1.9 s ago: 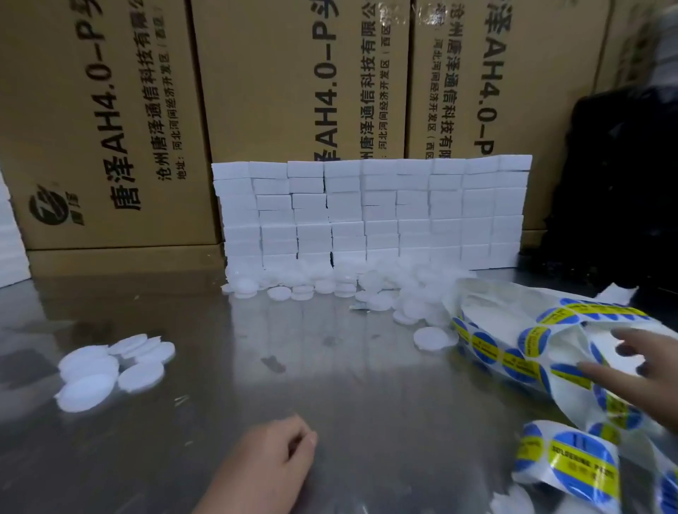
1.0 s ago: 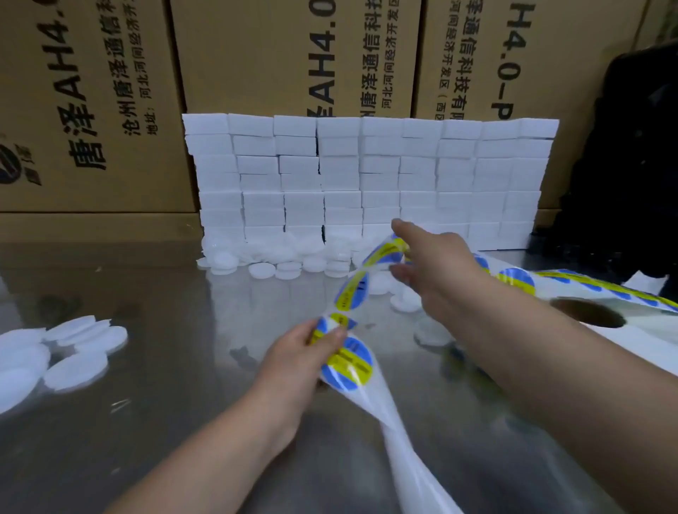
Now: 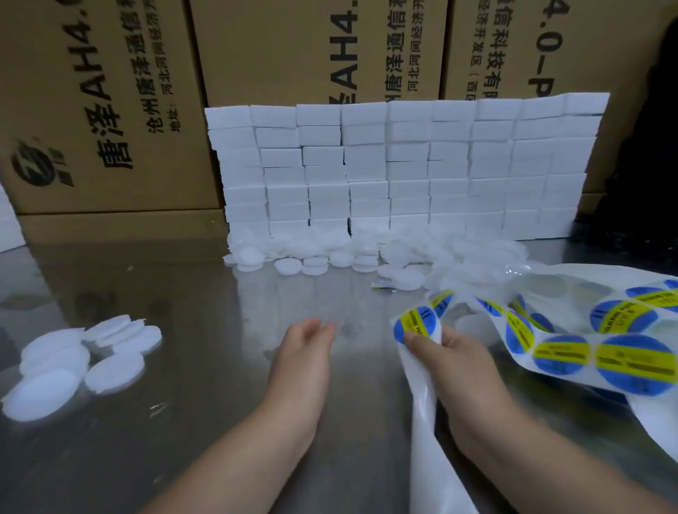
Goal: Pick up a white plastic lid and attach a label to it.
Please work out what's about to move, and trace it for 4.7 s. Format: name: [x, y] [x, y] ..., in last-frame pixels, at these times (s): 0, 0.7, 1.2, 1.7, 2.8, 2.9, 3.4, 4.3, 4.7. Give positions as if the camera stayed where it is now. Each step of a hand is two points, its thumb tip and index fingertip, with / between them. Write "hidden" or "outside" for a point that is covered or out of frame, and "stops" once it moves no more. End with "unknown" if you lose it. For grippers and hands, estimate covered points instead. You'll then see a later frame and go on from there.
strip of blue and yellow labels: [519, 334] [519, 317] [518, 317] [515, 319] [492, 305] [492, 305] [497, 324] stops
white plastic lid: hidden hidden hidden hidden [352, 351] [352, 351] [320, 353] hidden hidden
round blue and yellow label: [414, 324] [415, 321] [412, 324] [401, 323] [375, 328] [376, 326] [336, 315] [377, 325] [396, 329]
round blue and yellow label: [441, 303] [439, 301] [435, 301] [433, 291] [396, 300] [396, 300] [414, 293] [409, 310] [411, 307]
left hand: [327, 318]/[329, 311] [417, 277]/[415, 255] [390, 248]/[397, 245] [346, 239]/[349, 272] [386, 344]/[377, 330] [386, 343]/[378, 334] [315, 304]/[319, 325] [382, 333]/[372, 337] [381, 331]/[358, 349]
right hand: [399, 334]/[396, 347] [402, 327]/[400, 323] [409, 332]/[399, 327] [402, 342]/[392, 309] [378, 351]/[363, 344] [380, 352]/[365, 343] [394, 347]/[385, 317] [398, 322]/[390, 343] [402, 327]/[396, 346]

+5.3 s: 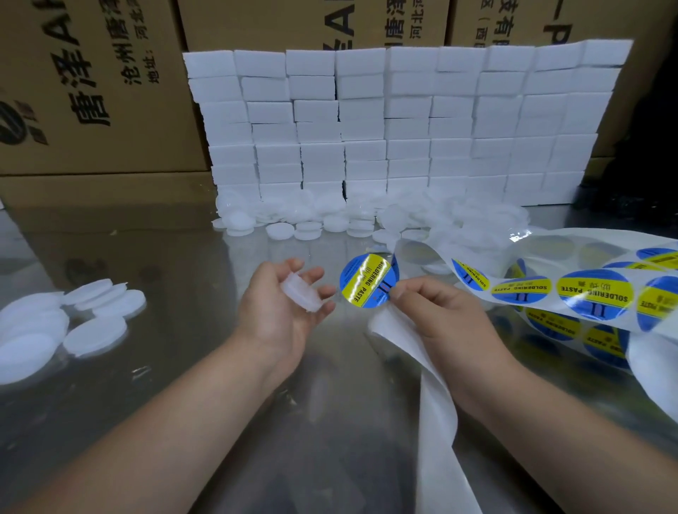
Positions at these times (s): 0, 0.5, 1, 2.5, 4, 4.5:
strip of blue and yellow labels: [498, 288] [495, 289] [494, 291] [493, 293] [501, 292] [502, 306]
white plastic lid: [302, 293] [333, 285] [342, 295] [347, 300] [332, 342] [334, 353]
round blue and yellow label: [369, 280] [359, 287] [352, 294] [349, 300] [334, 338] [334, 349]
left hand: [296, 264]/[309, 261] [317, 251]/[341, 240] [350, 271]/[359, 257] [362, 279]/[365, 262] [319, 305]/[327, 322] [342, 279]/[360, 279]
right hand: [385, 287]/[378, 300] [376, 292]/[371, 305] [368, 298]/[360, 309] [366, 300]/[359, 314] [394, 308]/[385, 268] [386, 315]/[389, 276]

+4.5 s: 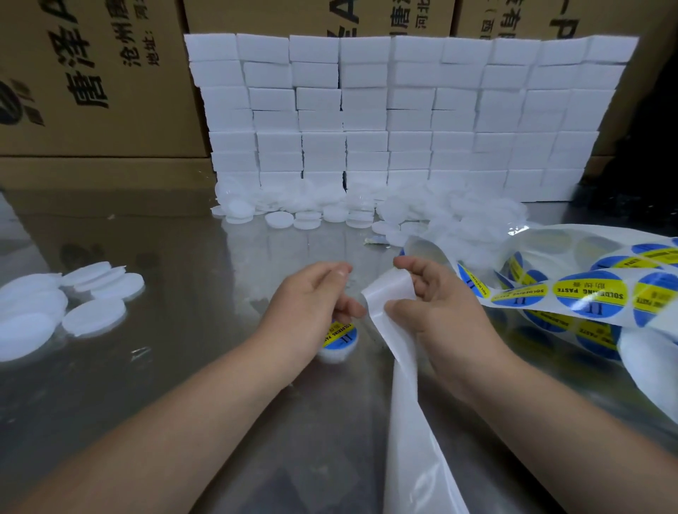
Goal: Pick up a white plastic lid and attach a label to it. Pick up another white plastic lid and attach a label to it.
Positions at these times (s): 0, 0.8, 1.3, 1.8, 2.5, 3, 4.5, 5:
strip of blue and yellow labels: [498, 295] [476, 285] [467, 302] [476, 315] [485, 308] [467, 300] [474, 303] [467, 290]
round blue and yellow label: hidden [338, 258] [341, 270] [361, 263] [384, 260] [373, 262] [367, 265] [352, 278]
left hand: [341, 266]/[359, 266] [340, 276]/[344, 249] [337, 277]/[351, 256] [354, 292]/[355, 239] [339, 265]/[341, 244] [343, 227]/[334, 197] [346, 268]/[368, 256] [362, 291]/[355, 261]
right hand: [384, 302]/[389, 264] [361, 313]/[352, 294] [371, 293]/[385, 331] [366, 312]/[352, 298] [394, 308]/[377, 286] [382, 312]/[366, 281] [380, 307]/[359, 289] [371, 314]/[347, 291]

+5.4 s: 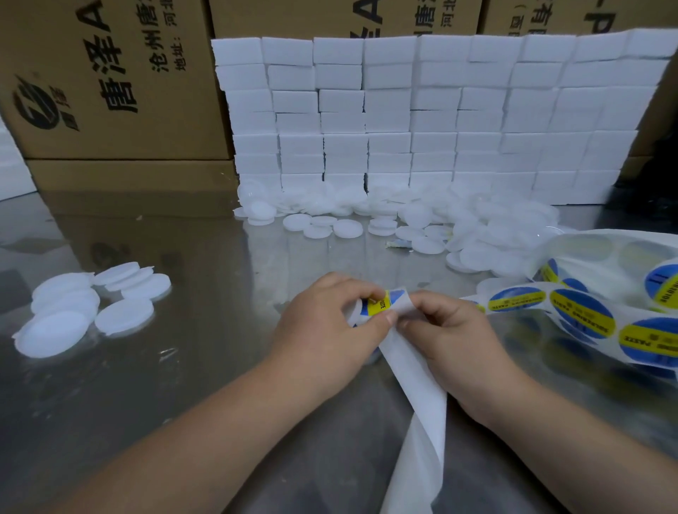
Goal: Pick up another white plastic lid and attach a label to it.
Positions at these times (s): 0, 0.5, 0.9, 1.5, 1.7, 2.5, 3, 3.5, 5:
strip of blue and yellow labels: [506, 300] [505, 304] [527, 326] [540, 329] [540, 331] [529, 336] stops
white plastic lid: [355, 313] [305, 278] [317, 283] [333, 292] [335, 293] [334, 274] [350, 294] [352, 295] [321, 272]
round blue and yellow label: [380, 303] [346, 268] [363, 271] [395, 290] [396, 292] [359, 303] [354, 298] [355, 297] [321, 270]
left hand: [398, 310]/[398, 296] [324, 252]/[338, 268] [347, 260]/[346, 278] [389, 296]/[362, 279] [394, 309]/[359, 284] [329, 247]/[356, 232] [369, 284]/[371, 259] [371, 285]/[372, 256] [337, 252]/[343, 230]
right hand: [392, 320]/[374, 317] [397, 319]/[386, 329] [409, 297]/[414, 241] [420, 275]/[399, 304] [410, 287]/[402, 309] [383, 331]/[367, 321] [387, 344]/[358, 310] [390, 342]/[359, 312] [383, 333]/[368, 313]

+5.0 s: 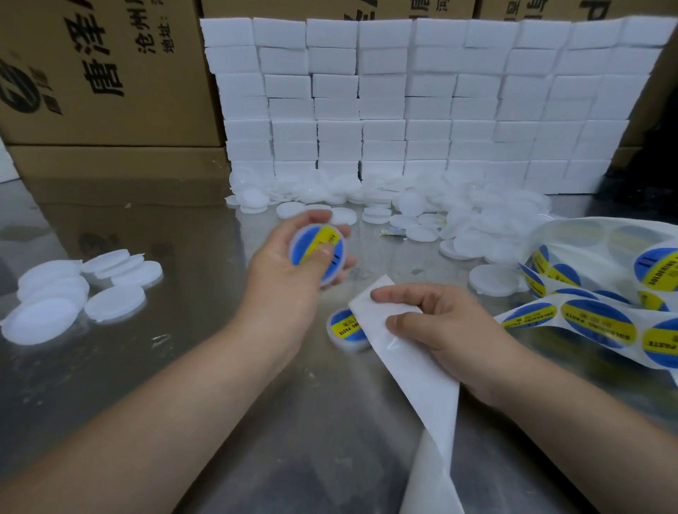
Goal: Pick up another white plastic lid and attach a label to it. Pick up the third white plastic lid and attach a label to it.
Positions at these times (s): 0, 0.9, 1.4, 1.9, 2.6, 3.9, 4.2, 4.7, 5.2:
strip of blue and yellow labels: [527, 315] [532, 329] [533, 329] [535, 340] [534, 312] [521, 297] [518, 287] [499, 280] [513, 287]
white plastic lid: [317, 254] [367, 299] [373, 310] [354, 322] stops
round blue and yellow label: [317, 253] [369, 295] [374, 306] [355, 318] stops
left hand: [332, 237]/[338, 214] [357, 256]/[381, 273] [376, 273]/[393, 279] [350, 291]/[336, 263] [374, 294]/[404, 264] [350, 245]/[357, 249] [336, 238]/[336, 209] [352, 222]/[342, 218] [344, 194]/[339, 197]
right hand: [378, 317]/[364, 297] [369, 296]/[372, 309] [379, 286]/[398, 321] [402, 299]/[414, 216] [417, 250]/[396, 290] [412, 303]/[393, 273] [408, 302]/[387, 261] [403, 303]/[391, 248] [406, 303]/[386, 261]

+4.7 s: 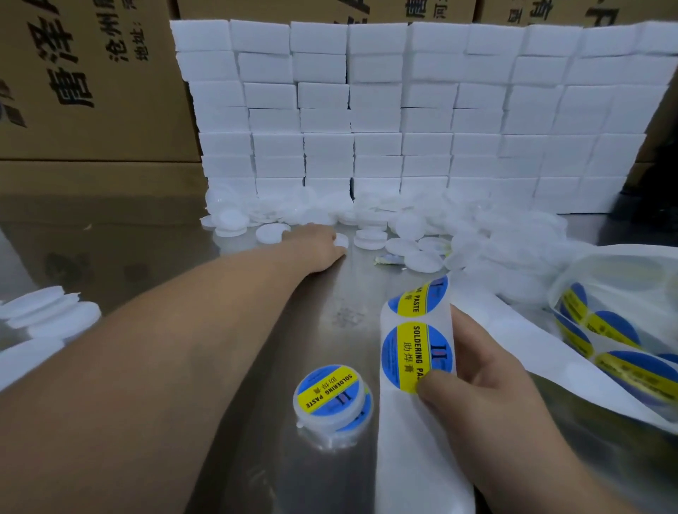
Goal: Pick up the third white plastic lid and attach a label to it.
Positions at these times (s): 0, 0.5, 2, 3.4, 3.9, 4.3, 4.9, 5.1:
strip of blue and yellow labels: [546, 355] [566, 364] [564, 367] [646, 497] [662, 505] [650, 490] outside outside
white plastic lid: hidden hidden [355, 369] [306, 334] [322, 346] [329, 336] [315, 314] [326, 331]
round blue and yellow label: [418, 299] [423, 297] [392, 361] [365, 319] [401, 349] [401, 322] [362, 352] [356, 356]
left hand: [342, 247]/[331, 241] [331, 216]/[325, 220] [410, 367]/[386, 354] [350, 307]/[339, 316] [403, 369]/[350, 325] [342, 337]/[333, 314] [319, 283]/[355, 275] [312, 300]/[351, 285]
right hand: [404, 375]/[387, 300] [408, 372]/[380, 318] [382, 374]/[371, 399] [426, 355]/[394, 364] [416, 327]/[398, 369] [410, 330]/[401, 352] [381, 368]/[364, 393] [378, 370]/[357, 392]

